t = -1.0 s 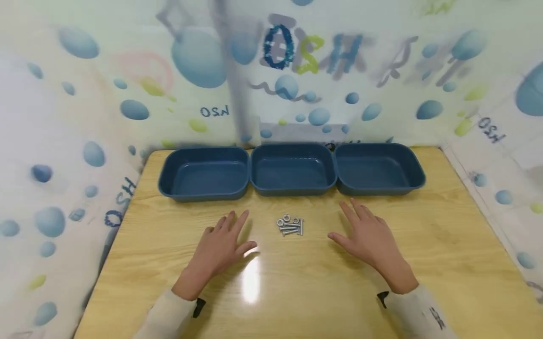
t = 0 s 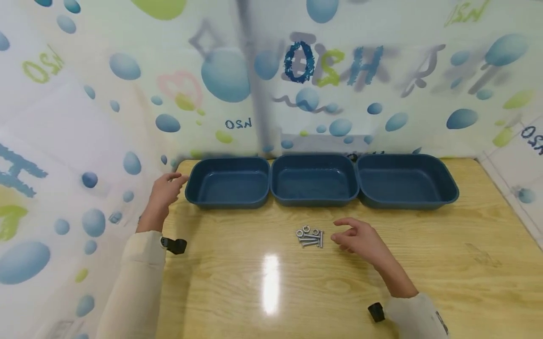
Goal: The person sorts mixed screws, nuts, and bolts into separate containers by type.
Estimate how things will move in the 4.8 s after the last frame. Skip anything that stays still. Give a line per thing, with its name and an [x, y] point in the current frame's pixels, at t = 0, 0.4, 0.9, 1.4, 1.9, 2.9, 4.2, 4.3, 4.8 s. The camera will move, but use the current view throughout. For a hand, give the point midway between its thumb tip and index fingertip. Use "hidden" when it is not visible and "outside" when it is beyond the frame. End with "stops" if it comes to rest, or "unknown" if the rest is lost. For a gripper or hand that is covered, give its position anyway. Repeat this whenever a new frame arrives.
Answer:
thin silver screw: [322, 239] [322, 239] [322, 239] [323, 240] [318, 241] [306, 215] [265, 181] stops
right hand: [328, 230] [320, 232] [316, 235] [317, 238] [317, 242] [304, 221] [250, 192] stops

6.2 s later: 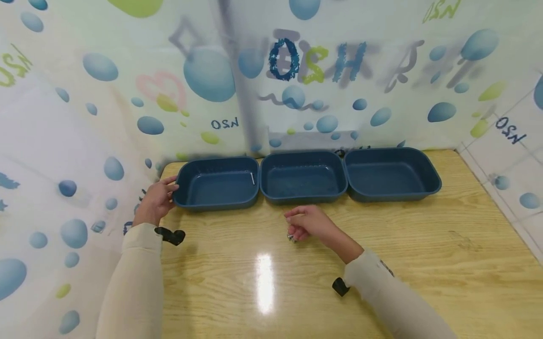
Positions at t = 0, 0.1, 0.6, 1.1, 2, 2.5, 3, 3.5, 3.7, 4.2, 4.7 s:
silver screw: hidden hidden hidden hidden hidden [295, 217] [293, 209] [284, 203] [279, 201] [260, 190] [247, 182]
right hand: [281, 218] [283, 220] [293, 227] [292, 230] [293, 232] [290, 220] [288, 211] [280, 206] [274, 203] [254, 192] [240, 183]

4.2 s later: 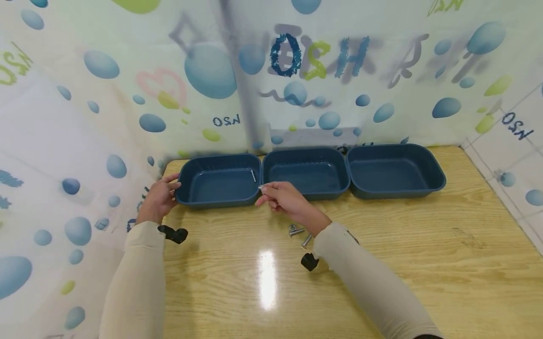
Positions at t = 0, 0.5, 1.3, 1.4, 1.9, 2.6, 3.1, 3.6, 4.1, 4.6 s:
silver screw: [261, 187] [249, 179] [248, 189] [248, 190] [247, 197] hidden hidden hidden hidden hidden
right hand: [256, 190] [242, 181] [241, 180] [242, 181] [256, 191] [289, 206] [293, 225] [293, 233] stops

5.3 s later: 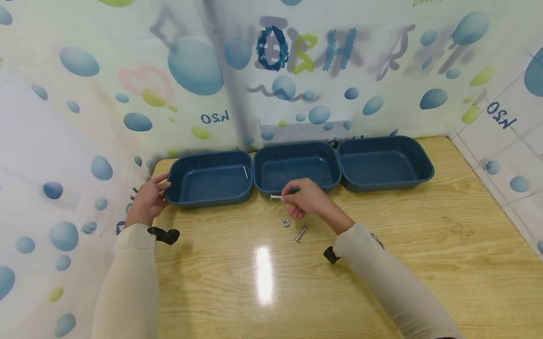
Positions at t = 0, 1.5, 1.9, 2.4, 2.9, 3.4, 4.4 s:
silver hex bolt: [277, 197] [240, 180] [245, 188] stops
right hand: [276, 200] [241, 183] [242, 182] [242, 181] [243, 180] [254, 184] [277, 198]

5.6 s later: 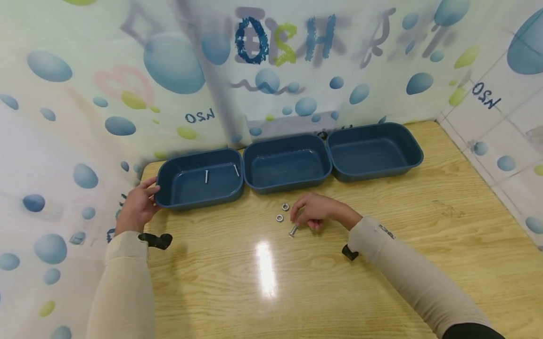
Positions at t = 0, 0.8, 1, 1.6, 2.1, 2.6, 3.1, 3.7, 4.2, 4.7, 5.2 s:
long silver bolt: [294, 229] [292, 227] [293, 227] [290, 220] [274, 205] [249, 194] [238, 182] [237, 182] [228, 174] stops
left hand: [155, 180] [155, 180] [155, 180] [155, 179] [155, 180] [154, 180] [154, 180] [155, 180] [154, 181] [149, 178] [139, 152]
right hand: [290, 224] [290, 228] [290, 228] [287, 221] [271, 206] [247, 193] [236, 182] [234, 179] [239, 178] [249, 171] [268, 166]

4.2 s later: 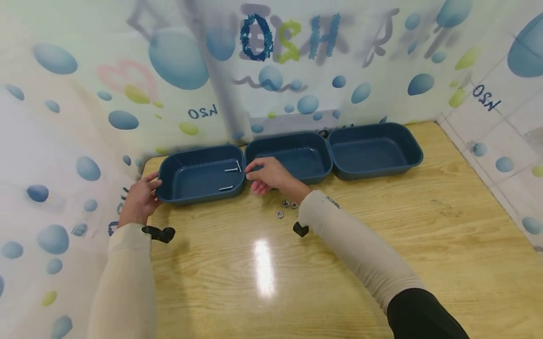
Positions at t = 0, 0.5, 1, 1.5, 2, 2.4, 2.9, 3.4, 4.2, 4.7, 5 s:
silver hex nut: [294, 205] [294, 205] [294, 205] [294, 205] [294, 205] [294, 205] [294, 205] [294, 205] [295, 205] [295, 200] [292, 175]
left hand: [156, 175] [151, 173] [142, 146] [184, 140] [210, 144] [229, 154] [239, 157] stops
right hand: [241, 174] [251, 167] [270, 163] [278, 173] [278, 187] [288, 197] [291, 205] [289, 206] [289, 207] [288, 202] [285, 177]

